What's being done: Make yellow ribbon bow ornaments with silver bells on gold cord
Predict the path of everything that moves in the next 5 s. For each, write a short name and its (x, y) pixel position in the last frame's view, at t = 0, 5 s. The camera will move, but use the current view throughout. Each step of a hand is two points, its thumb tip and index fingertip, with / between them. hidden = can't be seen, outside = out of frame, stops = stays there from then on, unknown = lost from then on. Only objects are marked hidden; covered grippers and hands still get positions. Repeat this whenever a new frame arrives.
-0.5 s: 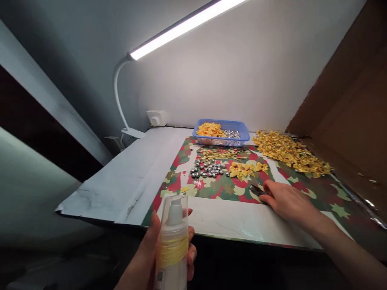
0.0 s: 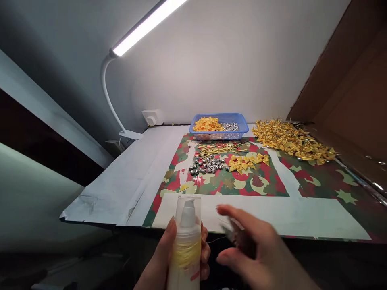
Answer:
white pump bottle wound with yellow thread: (186, 248) (361, 133)
red and black thread snips: (237, 235) (249, 193)
length of thin yellow thread: (215, 238) (292, 217)
right hand: (220, 257)/(214, 218) (324, 201)/(321, 217)

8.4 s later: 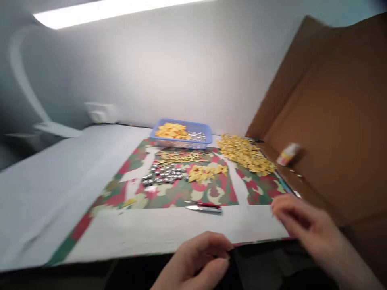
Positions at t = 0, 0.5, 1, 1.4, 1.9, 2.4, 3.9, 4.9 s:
length of thin yellow thread: hidden hidden (150, 289) (136, 279) (127, 277) outside (98, 283) outside

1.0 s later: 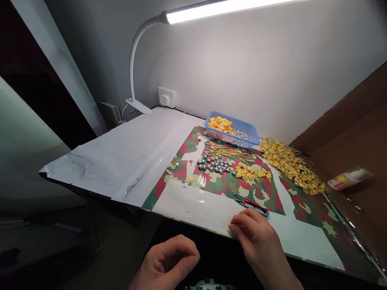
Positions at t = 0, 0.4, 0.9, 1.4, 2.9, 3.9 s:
length of thin yellow thread: (215, 244) (207, 232) (201, 228) (186, 234) (182, 223) (200, 235)
left hand: (199, 253)/(197, 266) (189, 242)/(186, 252) (184, 239)/(181, 248) (179, 241)/(179, 249) (167, 224)/(165, 229) (192, 240)/(185, 252)
right hand: (233, 223)/(232, 230) (232, 217)/(231, 223) (222, 212)/(222, 221) (198, 216)/(197, 226) (201, 218)/(196, 227) (213, 229)/(211, 244)

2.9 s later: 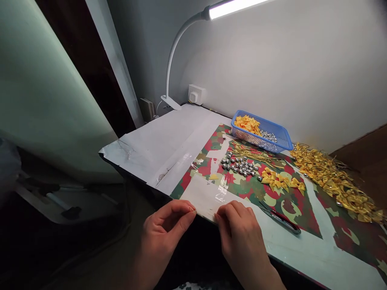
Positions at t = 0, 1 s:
length of thin yellow thread: (206, 215) (228, 232)
left hand: (192, 212)/(190, 216) (220, 235)/(215, 245)
right hand: (223, 214)/(218, 222) (241, 230)/(239, 244)

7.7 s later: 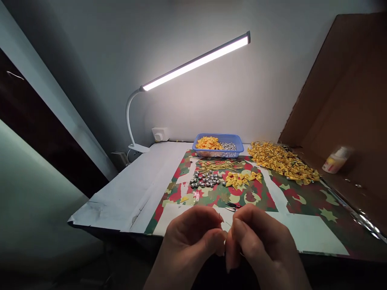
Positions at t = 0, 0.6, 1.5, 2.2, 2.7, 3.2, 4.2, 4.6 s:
length of thin yellow thread: (224, 231) (223, 225) (220, 224) (219, 224) (218, 225) (218, 224) (212, 220) (214, 215)
left hand: (227, 229)/(223, 230) (231, 224)/(222, 226) (229, 225)/(220, 223) (227, 225)/(219, 223) (226, 226)/(218, 225) (225, 222)/(218, 222) (222, 229)/(215, 207) (212, 214)/(219, 217)
right hand: (231, 215)/(235, 247) (226, 214)/(226, 234) (220, 210)/(219, 232) (220, 211)/(220, 232) (219, 210)/(218, 230) (221, 207)/(217, 227) (213, 216)/(214, 239) (211, 210)/(213, 232)

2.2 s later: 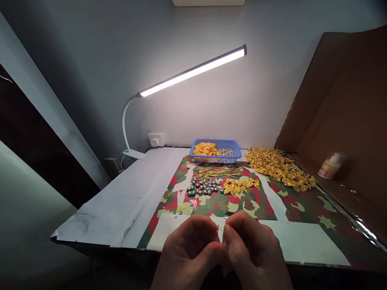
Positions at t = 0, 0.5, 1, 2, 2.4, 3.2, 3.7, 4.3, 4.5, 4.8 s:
length of thin yellow thread: (220, 239) (219, 239) (219, 239) (213, 234) (215, 229) (214, 223) (212, 228) (214, 223) (222, 226) (229, 230)
sewing needle: hidden hidden hidden hidden hidden hidden hidden (226, 210) (237, 209) (244, 201)
left hand: (229, 240)/(220, 238) (228, 241)/(219, 241) (227, 236)/(219, 237) (224, 244)/(216, 220) (213, 228)/(220, 232) (219, 221)/(218, 235) (211, 213)/(211, 233) (203, 218)/(204, 235) (202, 221)/(204, 244) (213, 231)/(214, 258)
right hand: (221, 224)/(222, 247) (220, 223)/(219, 245) (222, 220)/(217, 241) (215, 231)/(215, 256) (212, 224)/(214, 247) (213, 223)/(215, 246) (222, 231)/(215, 244) (243, 198)/(240, 202) (252, 189)/(249, 190) (256, 181)/(255, 180)

